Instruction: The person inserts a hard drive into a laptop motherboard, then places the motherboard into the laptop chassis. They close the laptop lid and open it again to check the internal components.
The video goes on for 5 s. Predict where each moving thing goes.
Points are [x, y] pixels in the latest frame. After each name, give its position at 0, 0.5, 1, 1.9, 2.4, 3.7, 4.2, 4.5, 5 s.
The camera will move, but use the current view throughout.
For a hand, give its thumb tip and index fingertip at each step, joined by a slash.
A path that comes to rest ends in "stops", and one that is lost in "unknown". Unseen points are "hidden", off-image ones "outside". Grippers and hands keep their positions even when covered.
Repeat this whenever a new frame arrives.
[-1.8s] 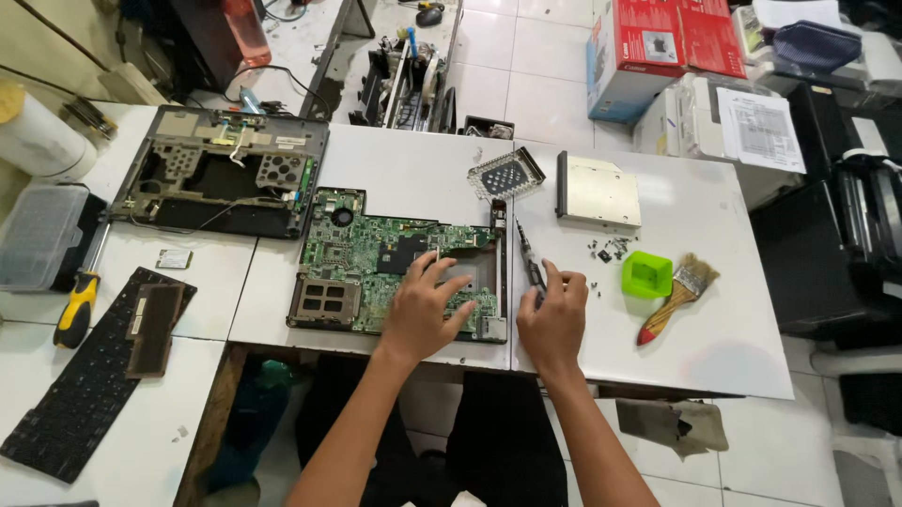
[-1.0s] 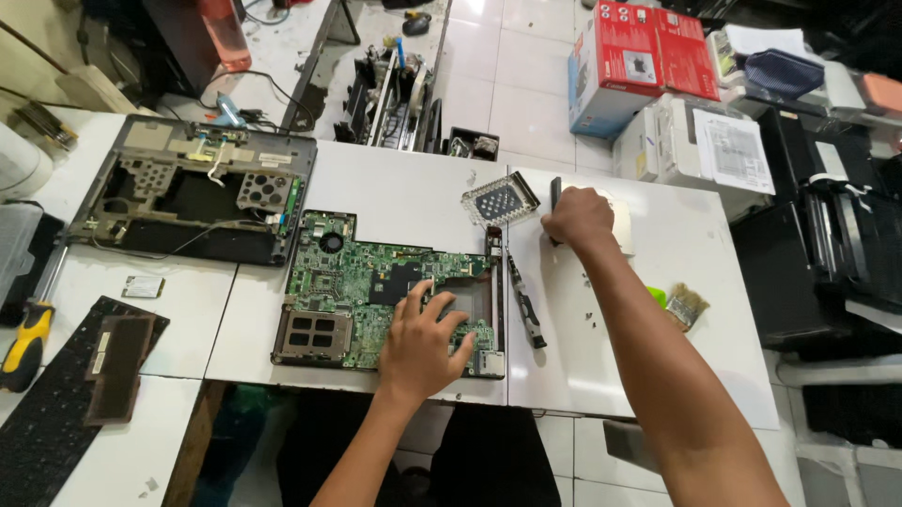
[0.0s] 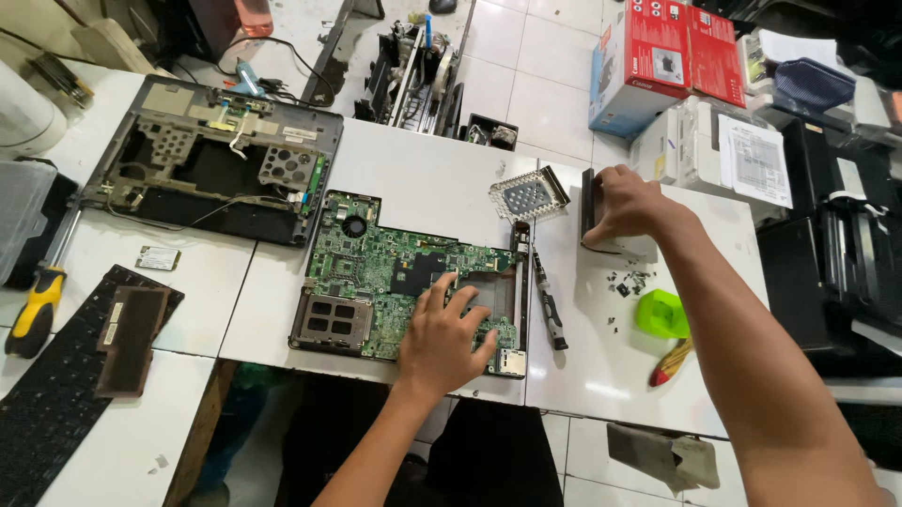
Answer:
silver optical drive: [620, 221] [683, 185] [612, 334] [589, 326] [581, 332] [509, 324] [495, 323] [501, 314] [491, 307]
green laptop motherboard: [411, 287] [411, 287] [411, 287] [411, 287] [419, 297] [419, 313] [418, 306] [419, 301] [415, 297]
left hand: [491, 330]/[483, 316] [473, 290]/[472, 267] [588, 299]/[566, 253] [518, 406]/[517, 329] [515, 397]/[533, 318] [522, 387]/[541, 393] [355, 285]/[328, 257] [322, 282]/[306, 265] [322, 286]/[303, 270]
right hand: [580, 247]/[600, 182] [751, 232]/[688, 122] [619, 324]/[622, 301] [593, 314]/[601, 303] [611, 315]/[594, 314] [549, 311]/[533, 319] [537, 311]/[524, 307] [553, 302]/[535, 303] [521, 298]/[531, 282]

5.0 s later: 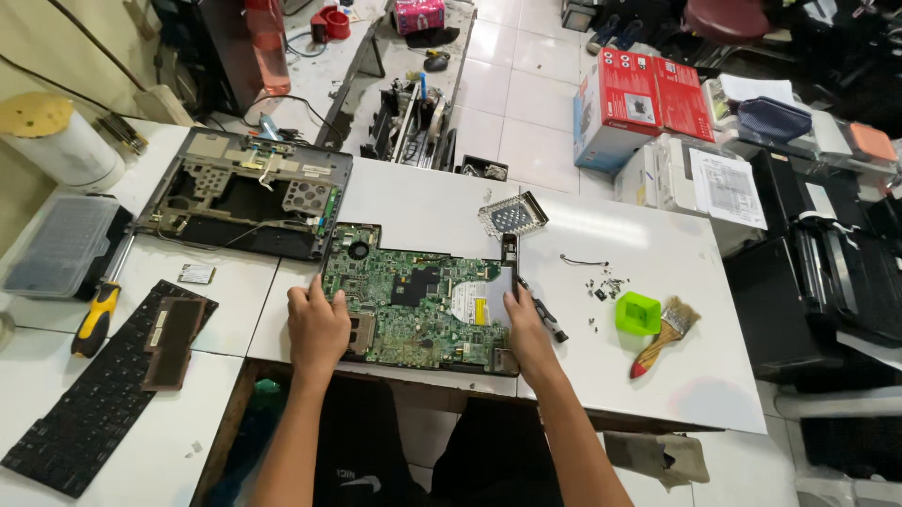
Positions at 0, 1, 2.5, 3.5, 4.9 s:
left hand: [336, 293]/[319, 282] [315, 292]/[314, 299] [312, 290]/[319, 273] [320, 290]/[325, 264] [322, 291]/[316, 261]
right hand: [506, 292]/[517, 284] [521, 303]/[527, 288] [538, 296]/[543, 279] [543, 296]/[549, 275] [539, 300]/[548, 285]

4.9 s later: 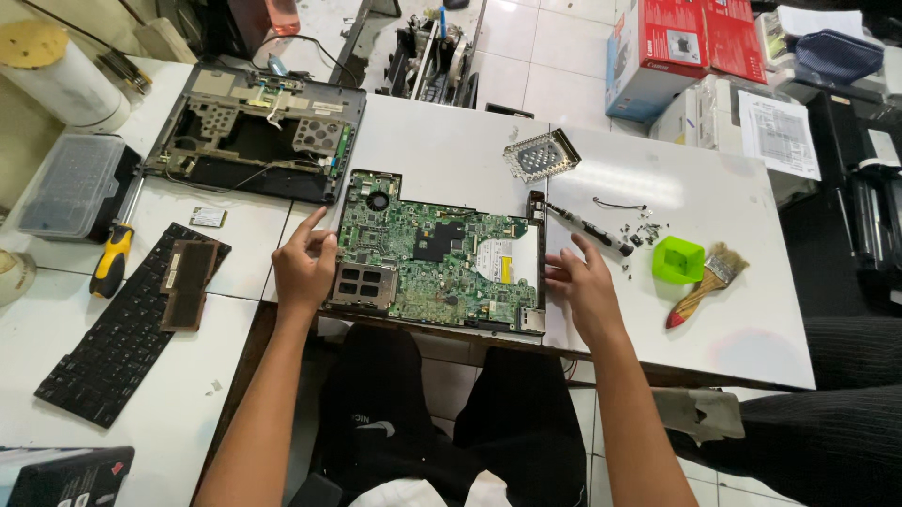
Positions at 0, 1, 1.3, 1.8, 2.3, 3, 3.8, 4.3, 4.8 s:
green laptop motherboard: [438, 255] [438, 255] [438, 255] [438, 255] [438, 255] [438, 255] [445, 253] [498, 200] [540, 190]
perforated metal hard drive caddy: [541, 155] [541, 155] [541, 160] [551, 166] [508, 230] [479, 255] [275, 273] [419, 187] hidden
left hand: [333, 240]/[326, 208] [343, 230]/[334, 208] [342, 230]/[343, 217] [324, 229]/[334, 209] [333, 223]/[330, 207] [348, 235]/[330, 215] [245, 287]/[209, 253] [383, 197]/[323, 71] [500, 217]/[450, 73]
right hand: [565, 251]/[575, 236] [565, 181]/[569, 170] [562, 154]/[570, 146] [578, 173]/[592, 153] [519, 207]/[520, 176] [485, 218]/[479, 208] [365, 313]/[367, 280] [526, 307]/[533, 261] [564, 305]/[579, 264]

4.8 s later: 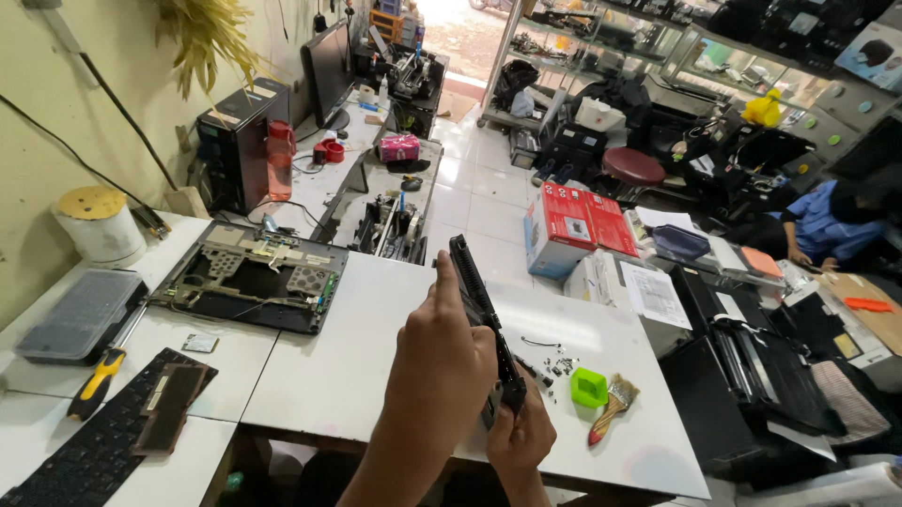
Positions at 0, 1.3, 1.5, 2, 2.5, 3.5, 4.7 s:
silver optical drive: hidden hidden hidden [483, 363] [492, 377] [478, 381] [478, 381]
green laptop motherboard: [488, 321] [479, 329] [475, 328] [460, 349] [441, 361] [421, 384] [428, 374]
left hand: [466, 332]/[438, 252] [440, 314]/[411, 257] [449, 327]/[423, 272] [407, 339]/[406, 322] [367, 370]/[377, 369] [322, 405]/[324, 397] [324, 424]/[320, 420]
right hand: [509, 403]/[517, 373] [484, 400]/[488, 370] [479, 400]/[485, 372] [448, 408]/[452, 379] [396, 427]/[401, 398] [501, 399]/[508, 384] [509, 405]/[509, 387]

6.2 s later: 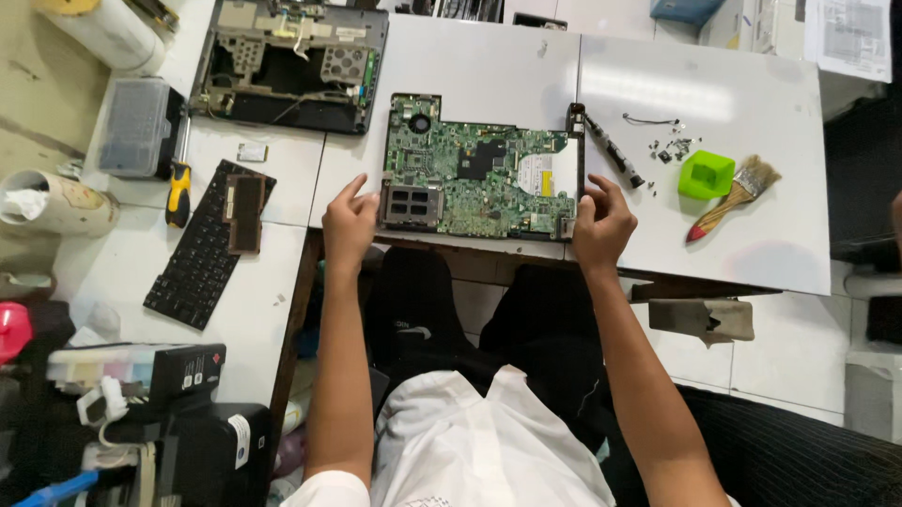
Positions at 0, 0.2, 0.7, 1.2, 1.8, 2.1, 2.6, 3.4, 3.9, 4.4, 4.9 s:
left hand: [374, 197]/[363, 174] [418, 206]/[397, 165] [433, 222]/[408, 188] [455, 238]/[426, 196] [447, 227]/[433, 194] [445, 235]/[437, 206] stops

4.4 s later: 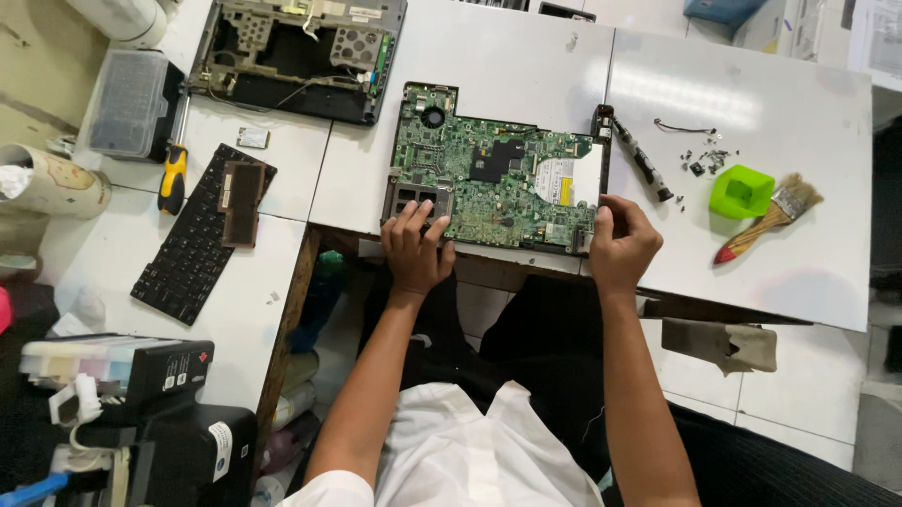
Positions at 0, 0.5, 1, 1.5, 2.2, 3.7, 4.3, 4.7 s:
small white wireless card: [254, 138] [254, 138] [254, 138] [254, 138] [254, 138] [254, 138] [254, 136] [271, 145]
left hand: [453, 243]/[448, 217] [451, 244]/[447, 217] [449, 242]/[447, 216] [452, 243]/[448, 217] [451, 245]/[448, 218] [431, 233]/[429, 218] [270, 174]/[273, 165] [248, 177]/[240, 157]
right hand: [607, 208]/[602, 197] [607, 209]/[601, 199] [604, 207]/[599, 198] [606, 208]/[602, 201] [607, 210]/[600, 202] [582, 208]/[579, 193] [257, 135]/[247, 117] [263, 147]/[263, 131]

